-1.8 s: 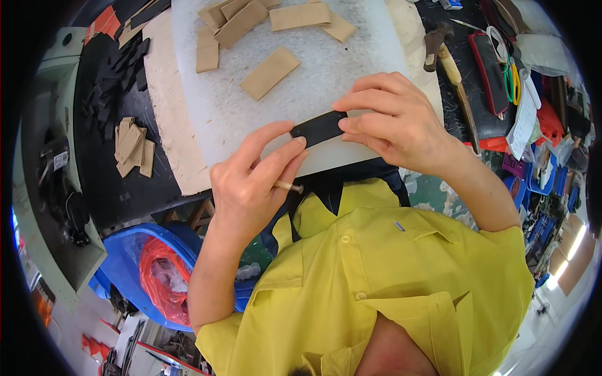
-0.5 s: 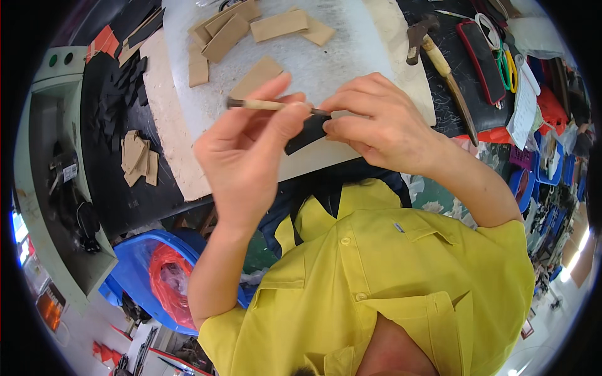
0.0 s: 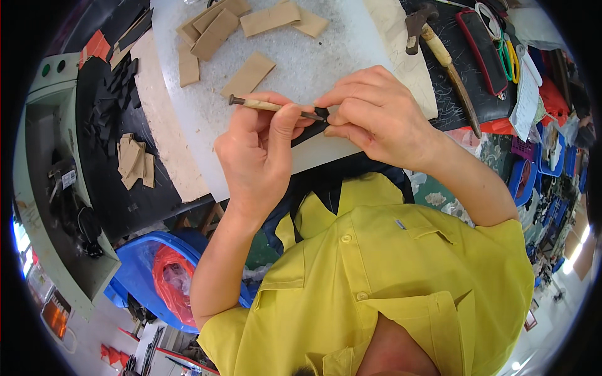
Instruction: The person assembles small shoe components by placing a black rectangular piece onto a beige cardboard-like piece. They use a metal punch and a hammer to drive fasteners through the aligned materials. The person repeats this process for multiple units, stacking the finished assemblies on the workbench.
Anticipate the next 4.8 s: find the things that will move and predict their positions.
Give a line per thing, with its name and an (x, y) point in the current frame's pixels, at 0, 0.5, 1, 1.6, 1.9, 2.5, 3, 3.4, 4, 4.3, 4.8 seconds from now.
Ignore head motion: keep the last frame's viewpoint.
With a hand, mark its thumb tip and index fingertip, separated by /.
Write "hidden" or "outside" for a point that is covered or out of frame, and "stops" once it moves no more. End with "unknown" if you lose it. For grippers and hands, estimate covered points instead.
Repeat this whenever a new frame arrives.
tape-wrapped metal punch: (277, 108) (287, 114) (325, 106) (321, 105) (269, 103) (283, 99) (332, 87) (317, 88) (237, 134) (241, 132) (277, 143)
hammer with wooden handle: (442, 56) (439, 52) (465, 69) (408, 106) (401, 118) (403, 115) (566, 127) (410, 98) (393, 120) (393, 120) (387, 117)
left hand: (290, 105)/(288, 103) (315, 113)/(299, 119) (330, 113)/(314, 121) (326, 113)/(315, 118) (298, 100)/(290, 107) (307, 101)/(295, 104) (336, 99)/(318, 112) (326, 98)/(313, 104) (255, 129)/(250, 128) (259, 129)/(255, 135) (290, 136)/(278, 144)
right hand: (335, 128)/(339, 119) (423, 56)/(425, 39) (453, 80)/(467, 65) (412, 116)/(430, 105) (405, 127)/(416, 114) (409, 129)/(420, 114) unknown

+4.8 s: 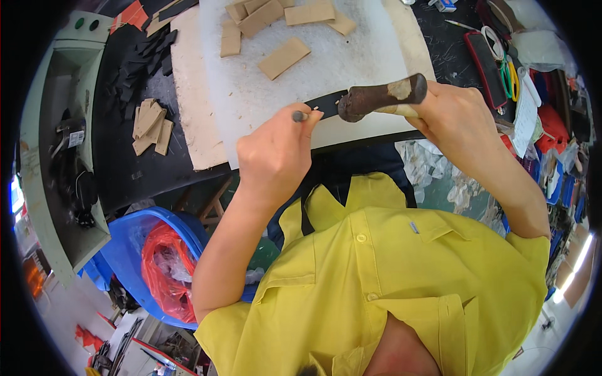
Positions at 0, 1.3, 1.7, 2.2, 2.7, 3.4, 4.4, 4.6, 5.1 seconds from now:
black rectangular piece with holes: (325, 105) (325, 105) (325, 105) (325, 105) (321, 109) (370, 41) stops
tape-wrapped metal punch: (302, 117) (270, 94) (292, 96) (333, 81) (242, 103) (173, 115) (146, 165) (226, 117) (301, 122)
hammer with wooden handle: (400, 108) (382, 101) (397, 60) (467, 27) (445, 61) stops
beige rectangular piece: (309, 13) (309, 13) (309, 13) (309, 13) (309, 13) (306, 12) (293, 124) (290, 155) (339, 94)
beige rectangular piece: (284, 58) (284, 58) (284, 58) (284, 58) (284, 58) (284, 58) (261, 78) (256, 83) hidden
beige rectangular piece: hidden hidden hidden hidden (290, 110) (171, 99) (168, 113) stops
left hand: (314, 113)/(304, 116) (287, 95)/(285, 94) (301, 101)/(294, 103) (326, 99)/(309, 97) (260, 101)/(272, 92) (198, 103)/(185, 90) (166, 138)/(156, 132) (244, 116)/(235, 98) (318, 119)/(311, 78)
right hand: (415, 108)/(419, 99) (394, 104)/(397, 95) (397, 72)/(408, 53) (452, 33)/(459, 24) (343, 104)/(338, 91) (330, 18)/(329, 9) (276, 162)/(275, 155) (334, 129)/(317, 123) (360, 92)/(359, 91)

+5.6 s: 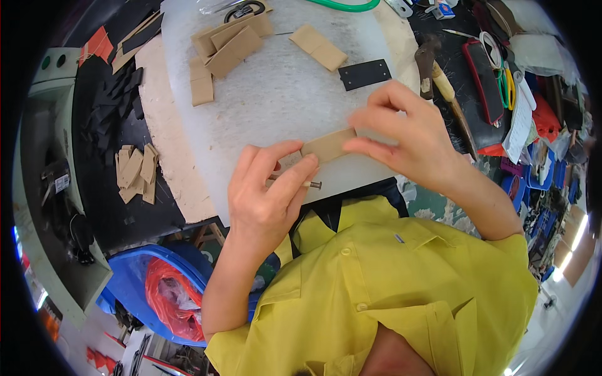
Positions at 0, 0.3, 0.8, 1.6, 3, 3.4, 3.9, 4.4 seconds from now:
black rectangular piece with holes: (365, 74) (365, 74) (365, 74) (368, 69) (327, 148) stops
right hand: (356, 145)/(362, 131) (356, 155)/(363, 144) (384, 79)/(380, 68) (381, 74)/(382, 65) (341, 142)/(344, 134) (372, 137)/(372, 115) (365, 150)/(356, 105) (362, 154)/(360, 140)

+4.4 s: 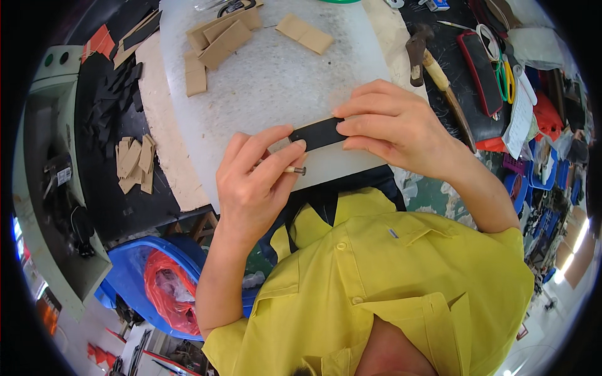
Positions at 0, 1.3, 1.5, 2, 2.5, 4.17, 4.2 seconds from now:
black rectangular piece with holes: (317, 134) (317, 134) (322, 136) (331, 133) hidden (344, 132) (345, 133)
tape-wrapped metal punch: (280, 168) (288, 102) (290, 105) (306, 114) (329, 118) (328, 105) (329, 103)
hammer with wooden handle: (439, 78) (439, 78) (439, 78) (439, 78) (452, 76) (422, 111) (435, 105)
left hand: (288, 159)/(299, 145) (297, 105)/(292, 89) (312, 106)/(309, 106) (330, 119)/(314, 121) (345, 125)/(329, 131) (341, 110)/(326, 116) (342, 110)/(326, 117)
right hand: (352, 142)/(348, 128) (356, 136)/(351, 131) (353, 138)/(353, 132) (350, 136)/(356, 130) (441, 72)/(453, 63) (429, 118)/(442, 108) (435, 108)/(451, 102)

